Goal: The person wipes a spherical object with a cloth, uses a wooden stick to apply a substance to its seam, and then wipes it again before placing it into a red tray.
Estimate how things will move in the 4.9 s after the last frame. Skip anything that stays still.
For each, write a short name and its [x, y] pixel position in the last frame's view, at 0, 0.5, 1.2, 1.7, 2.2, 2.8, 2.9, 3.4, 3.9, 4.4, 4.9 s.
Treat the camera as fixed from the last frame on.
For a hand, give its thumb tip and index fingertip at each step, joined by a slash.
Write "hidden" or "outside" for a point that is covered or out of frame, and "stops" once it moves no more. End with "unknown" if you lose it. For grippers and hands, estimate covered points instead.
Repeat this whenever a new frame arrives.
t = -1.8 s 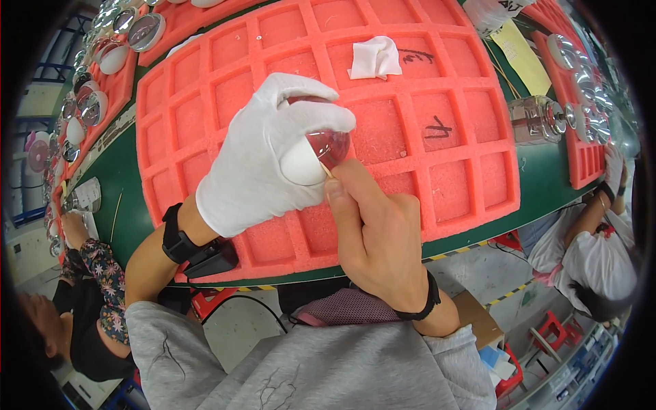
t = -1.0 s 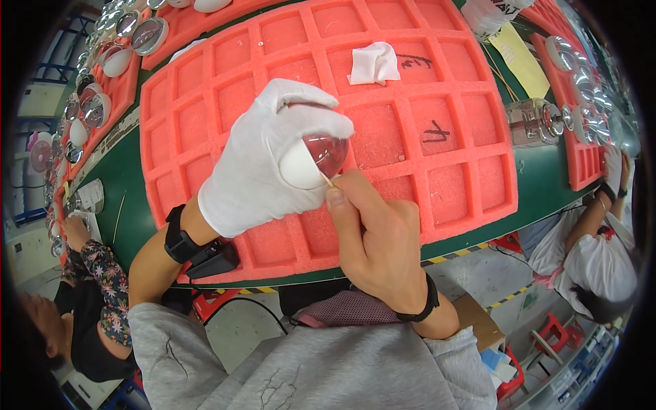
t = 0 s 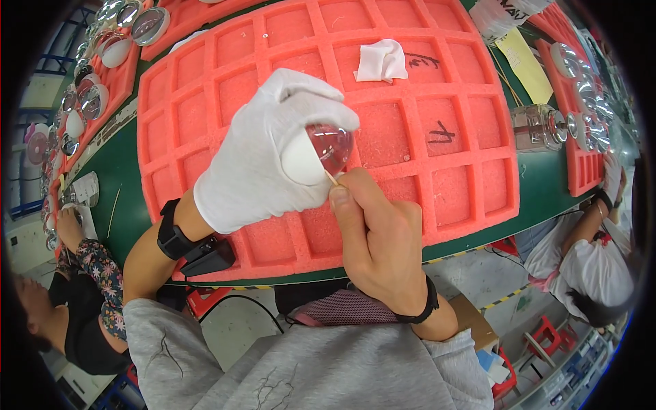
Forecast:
half-white, half-clear glass sphere: [316, 150] [317, 152] [318, 151] [318, 151] [316, 149] [323, 155] [321, 156] [327, 160] [323, 160] [321, 158] [324, 162]
thin wooden stick: [332, 178] [329, 174] [330, 175] [328, 174] [385, 160] [348, 186] [343, 189] [343, 183] [341, 187] [341, 188] [339, 181]
left hand: [329, 179]/[350, 122] [333, 183]/[350, 124] [335, 187]/[351, 128] [334, 182]/[349, 126] [331, 176]/[348, 126] [321, 188]/[352, 136] [320, 187]/[351, 135] [320, 190]/[354, 147] [323, 191]/[351, 150] [320, 190]/[347, 148] [318, 193]/[350, 153]
right hand: [340, 191]/[336, 193] [337, 190]/[332, 189] [338, 190]/[334, 187] [338, 190]/[335, 190] [378, 174]/[361, 186] [356, 194]/[348, 193] [352, 197]/[345, 195] [348, 196]/[340, 194] [347, 198]/[340, 200] stops

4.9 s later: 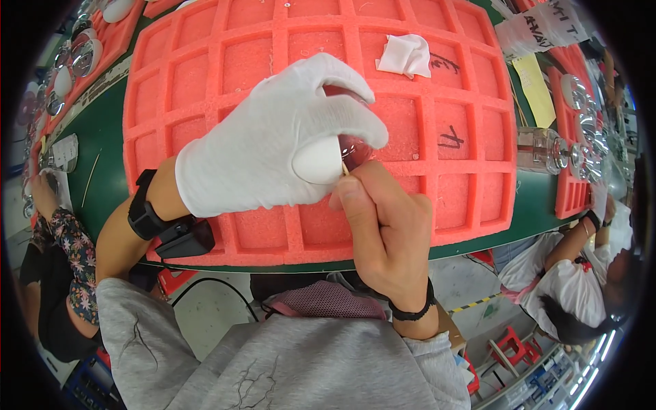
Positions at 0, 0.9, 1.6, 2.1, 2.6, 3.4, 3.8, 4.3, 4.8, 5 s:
half-white, half-clear glass sphere: [332, 148] [331, 140] [335, 135] [346, 132] [349, 132] [347, 133] [346, 135] [342, 155] [341, 141] [341, 146]
thin wooden stick: [345, 170] [342, 178] [409, 175] [419, 224] [415, 193] [423, 179] [446, 186] [429, 141] [401, 82] [432, 66]
left hand: [320, 179]/[364, 142] [329, 181]/[365, 130] [333, 176]/[366, 121] [336, 157]/[366, 116] [349, 153]/[374, 115] [346, 135]/[376, 98] [342, 141]/[376, 93] [329, 188]/[368, 133] [341, 193]/[364, 113] [342, 192]/[365, 111]
right hand: [350, 185]/[341, 193] [348, 186]/[332, 199] [383, 180]/[367, 181] [365, 169]/[372, 154] [363, 165]/[375, 161] [374, 157]/[372, 151] [399, 160]/[384, 161] [467, 153]/[460, 93] [401, 61]/[364, 111] [389, 80]/[377, 113]

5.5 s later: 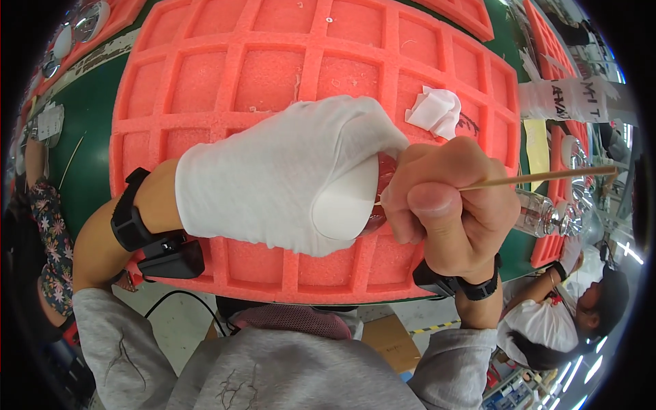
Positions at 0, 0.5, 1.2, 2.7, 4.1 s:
thin wooden stick: [492, 183] [473, 149] [462, 142] [472, 201] [480, 234]
left hand: [358, 204]/[362, 183] [358, 215]/[375, 185] [351, 217]/[375, 185] [356, 218]/[383, 169] [356, 225]/[388, 167]
right hand: [412, 191]/[401, 191] [402, 171]/[390, 191] [408, 162]/[391, 195] [402, 201]/[392, 202] [401, 210]/[391, 207]

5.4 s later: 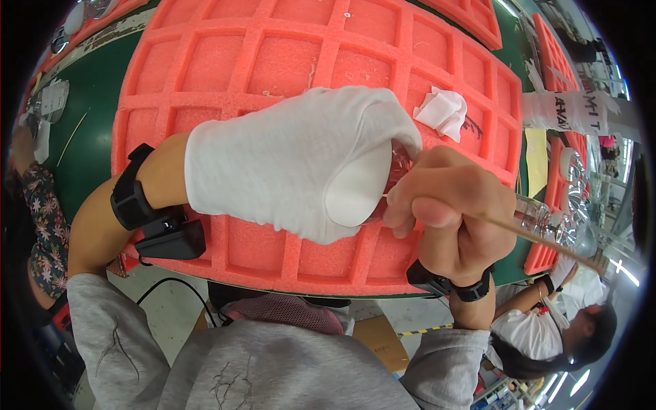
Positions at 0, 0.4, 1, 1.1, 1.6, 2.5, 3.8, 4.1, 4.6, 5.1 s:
thin wooden stick: [495, 221] [503, 207] [496, 202] [496, 196] [500, 209] [498, 227] [568, 230] [542, 180] [514, 135] hidden
left hand: [358, 211]/[393, 155] [357, 211]/[392, 155] [353, 210]/[391, 152] [353, 211]/[391, 153] [362, 212]/[397, 155] [360, 215]/[398, 157] [381, 150]/[357, 158] [384, 142]/[362, 157] [380, 141]/[378, 148] [373, 207]/[388, 164]
right hand: [417, 200]/[399, 189] [424, 192]/[410, 189] [417, 196]/[401, 191] [428, 185]/[408, 185] [429, 202]/[410, 192] [414, 208]/[403, 191] [546, 237]/[533, 245] [539, 190]/[534, 194] [515, 148]/[518, 148] [624, 215]/[628, 198]

